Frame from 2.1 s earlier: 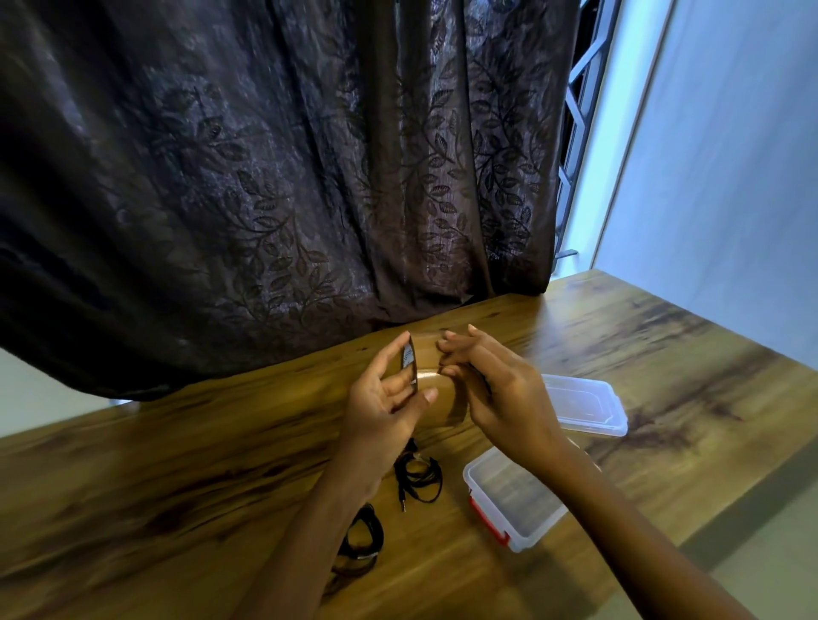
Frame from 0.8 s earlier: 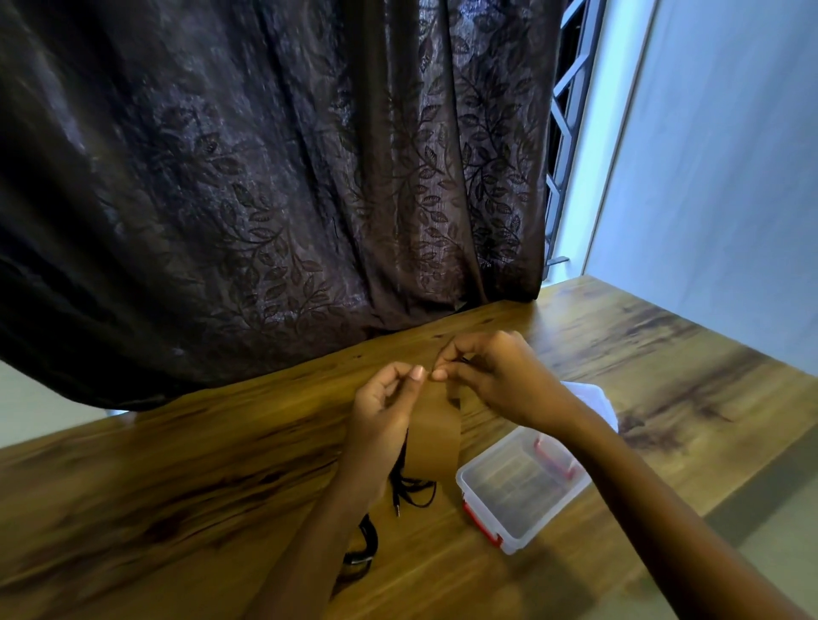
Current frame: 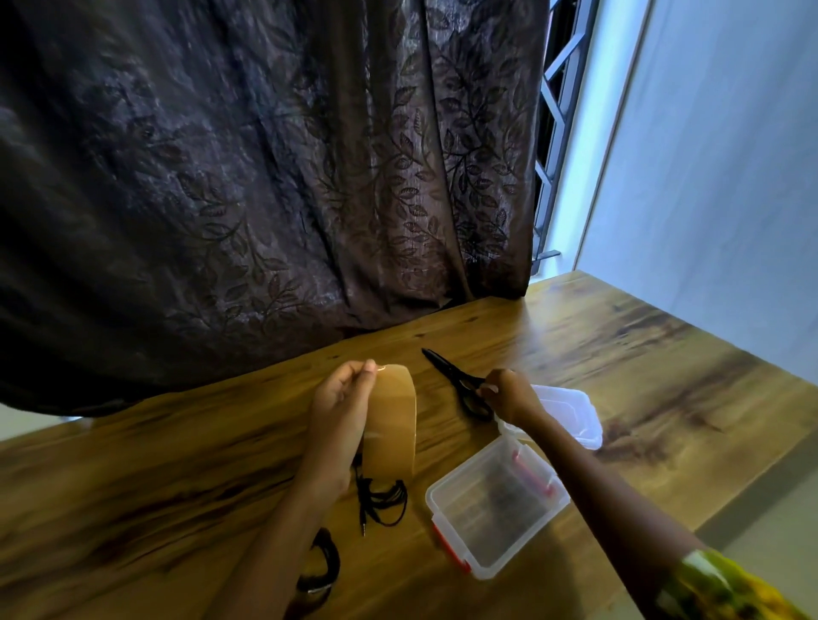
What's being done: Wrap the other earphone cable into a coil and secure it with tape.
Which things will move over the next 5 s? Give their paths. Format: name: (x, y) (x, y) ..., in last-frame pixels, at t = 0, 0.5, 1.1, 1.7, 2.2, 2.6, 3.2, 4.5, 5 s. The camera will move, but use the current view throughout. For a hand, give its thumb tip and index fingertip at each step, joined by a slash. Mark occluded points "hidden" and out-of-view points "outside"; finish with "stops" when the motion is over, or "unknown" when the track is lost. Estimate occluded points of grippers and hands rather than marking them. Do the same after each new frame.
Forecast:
brown packing tape roll: (389, 426) (390, 408) (352, 385) (309, 401) (300, 423) (297, 424) (303, 429) (330, 428) (334, 426)
black scissors: (460, 380) (457, 375) (456, 338) (442, 387) (412, 397) (410, 399) (405, 398) (450, 391) (445, 397)
left hand: (371, 357)/(387, 372) (374, 341)/(390, 356) (339, 312)/(355, 329) (302, 315)/(325, 323) (302, 329)/(325, 334) (295, 330)/(319, 333) (295, 329)/(316, 343) (294, 331)/(323, 349) (303, 333)/(331, 345)
right hand: (477, 391)/(487, 392) (470, 389)/(475, 380) (465, 374)/(474, 347) (458, 436)/(467, 389) (426, 445)/(441, 395) (428, 443)/(434, 408) (424, 437)/(434, 411) (452, 400)/(465, 406) (457, 412)/(462, 407)

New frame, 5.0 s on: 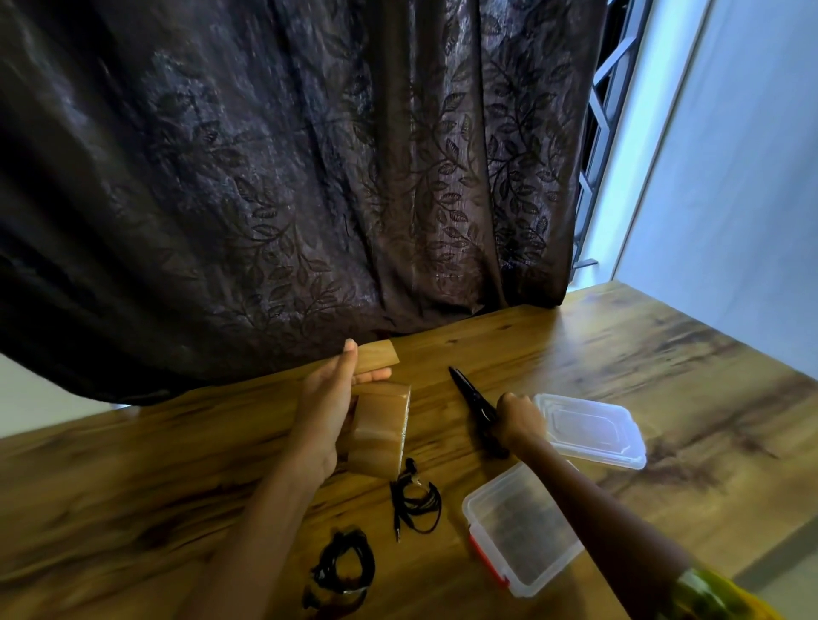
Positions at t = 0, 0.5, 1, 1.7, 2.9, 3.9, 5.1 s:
brown packing tape roll: (378, 430) (376, 412) (431, 408) (422, 435) stops
black scissors: (479, 405) (488, 420) stops
strip of brown tape: (376, 355) (368, 346) (356, 387) (339, 419) (363, 511) (371, 495) (401, 436)
black earphones, thick coil: (341, 569) (341, 569) (341, 569) (341, 569) (347, 565) (349, 566) (362, 522)
left hand: (352, 336)/(377, 349) (343, 330)/(376, 346) (336, 364)/(346, 363) (325, 395)/(342, 404) (322, 578)/(297, 584) (342, 557)/(325, 542) (345, 522)/(329, 507)
right hand: (492, 421)/(496, 416) (385, 424)/(390, 405) (442, 420)/(433, 411) (351, 416)/(344, 434) (376, 515)/(357, 544) (371, 516)/(357, 537) (398, 461)/(342, 509)

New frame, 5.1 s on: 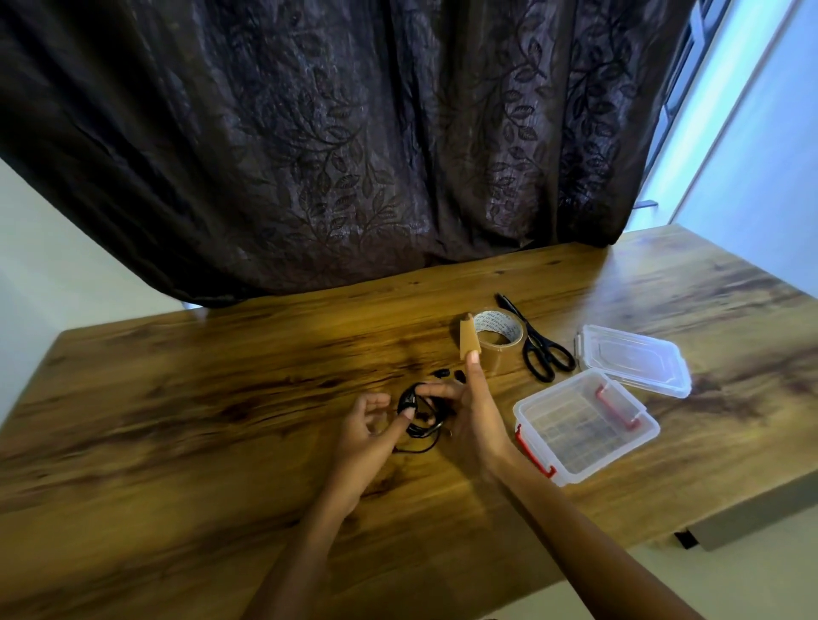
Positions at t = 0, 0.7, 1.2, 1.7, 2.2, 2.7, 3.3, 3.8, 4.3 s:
strip of brown tape: (469, 336) (490, 266) (525, 256) (540, 270) (528, 264) (490, 277) (470, 311) (458, 319) (482, 322)
black earphones, thick coil: (423, 412) (449, 390) (447, 367) (439, 352) (456, 355) (450, 340) (457, 346) (455, 355) (475, 362)
left hand: (410, 409)/(394, 397) (436, 349)/(453, 364) (434, 341)/(436, 341) (425, 333)/(427, 329) (440, 348)/(435, 336) (437, 329)/(437, 310) (451, 335)/(454, 317) (445, 340)/(450, 324) (456, 342)/(462, 324)
right hand: (468, 355)/(410, 396) (489, 279)/(427, 377) (518, 278)/(457, 353) (528, 290)/(450, 351) (527, 281)/(474, 339) (503, 291)/(485, 307) (468, 327)/(474, 329) (457, 354)/(455, 323) (490, 339)/(498, 320)

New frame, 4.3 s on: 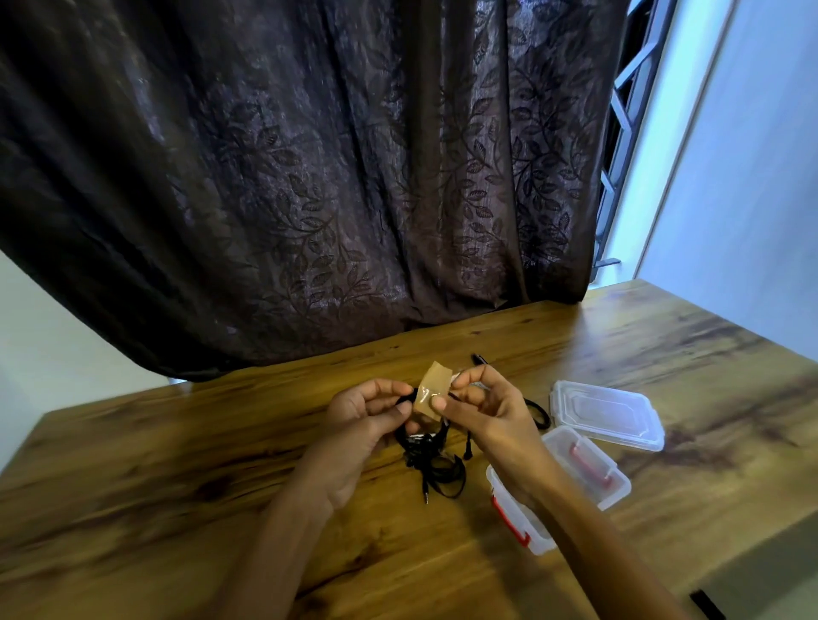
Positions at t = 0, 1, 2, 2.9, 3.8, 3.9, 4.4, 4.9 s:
strip of brown tape: (433, 389) (434, 412) (421, 390) (421, 384) (414, 395) (415, 397) (415, 406) hidden
black earphones, thick coil: (422, 428) (422, 440) (413, 429) (409, 424) (402, 417) (402, 419) (411, 429) (402, 436)
left hand: (413, 408)/(417, 391) (418, 418)/(407, 410) (413, 399)/(396, 405) (413, 395)/(413, 392) (405, 392)/(405, 359) (404, 394)/(417, 371) (405, 404)/(421, 423) (401, 405)/(414, 421)
right hand: (439, 405)/(450, 385) (423, 431)/(448, 400) (419, 415)/(440, 402) (418, 409)/(433, 393) (428, 411)/(412, 391) (429, 413)/(411, 394) (424, 406)/(414, 396) (412, 429)/(395, 384)

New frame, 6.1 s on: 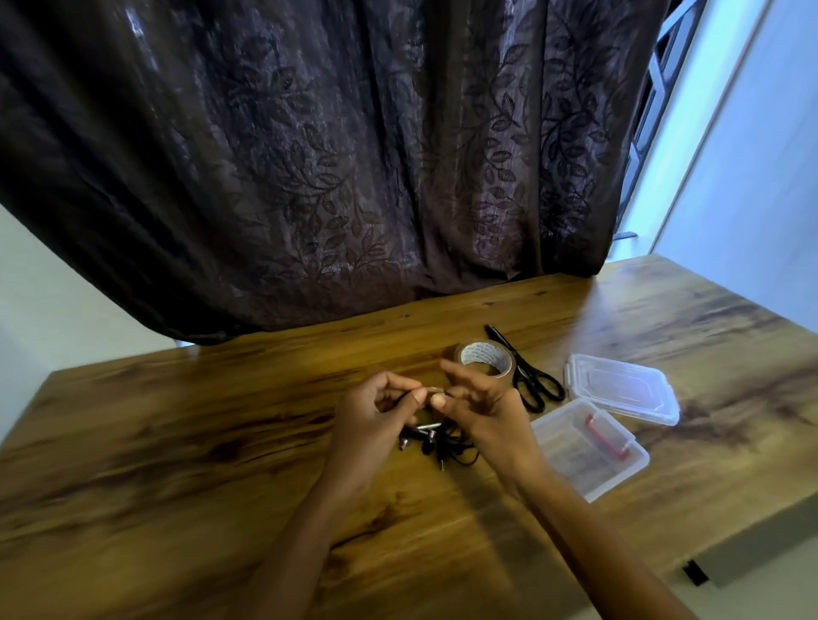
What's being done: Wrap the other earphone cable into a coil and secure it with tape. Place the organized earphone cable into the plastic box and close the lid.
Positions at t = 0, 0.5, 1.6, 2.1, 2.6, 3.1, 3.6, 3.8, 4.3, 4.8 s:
black earphones, thick coil: (423, 419) (410, 475) (426, 462) (416, 466) (416, 466) (409, 475) (442, 438) (485, 416) (529, 453) (508, 478)
clear plastic box with red latches: (583, 451) (583, 451) (583, 451) (558, 453) (542, 459) stops
left hand: (421, 389)/(423, 387) (396, 451)/(395, 448) (432, 436)/(434, 432) (519, 459)/(488, 425) (456, 450)/(449, 432) (383, 467)/(376, 474) (421, 423)/(416, 418) (464, 401)/(466, 392) (510, 438)/(507, 428) (484, 438)/(476, 423)
right hand: (432, 403)/(435, 365) (427, 457)/(425, 460) (539, 443)/(540, 430) (626, 451)/(621, 431) (600, 455)/(604, 430) (508, 450)/(498, 438) (472, 434)/(465, 405) (488, 416)/(479, 386) (536, 447)/(529, 442) (511, 458)/(513, 456)

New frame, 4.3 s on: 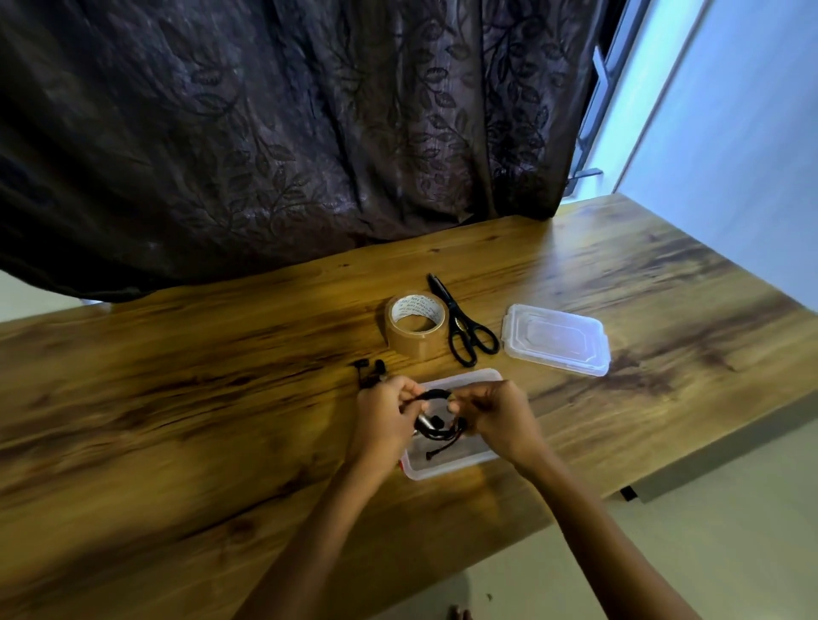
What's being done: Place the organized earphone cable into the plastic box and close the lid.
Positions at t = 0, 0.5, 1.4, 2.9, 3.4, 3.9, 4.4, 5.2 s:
black earphones, thick coil: (437, 417) (422, 439) stops
black earphones, loose coil: (372, 375) (372, 375) (375, 377) (476, 417) (463, 431) (471, 425) stops
clear plastic lid: (556, 339) (556, 339) (556, 339) (556, 339) (556, 339) (556, 339) (554, 341) (448, 417)
left hand: (426, 398)/(425, 388) (399, 400)/(395, 384) (400, 407)/(385, 387) (402, 407)/(386, 392) (403, 407)/(387, 390) (402, 410)/(385, 391) (400, 411)/(386, 393) (370, 394)/(386, 392)
right hand: (454, 407)/(448, 401) (432, 416)/(436, 414) (381, 375)/(362, 357) (475, 384)/(469, 382) (469, 404)/(459, 400) (509, 354)/(515, 317) (538, 370)/(535, 316) (447, 468)/(419, 390)

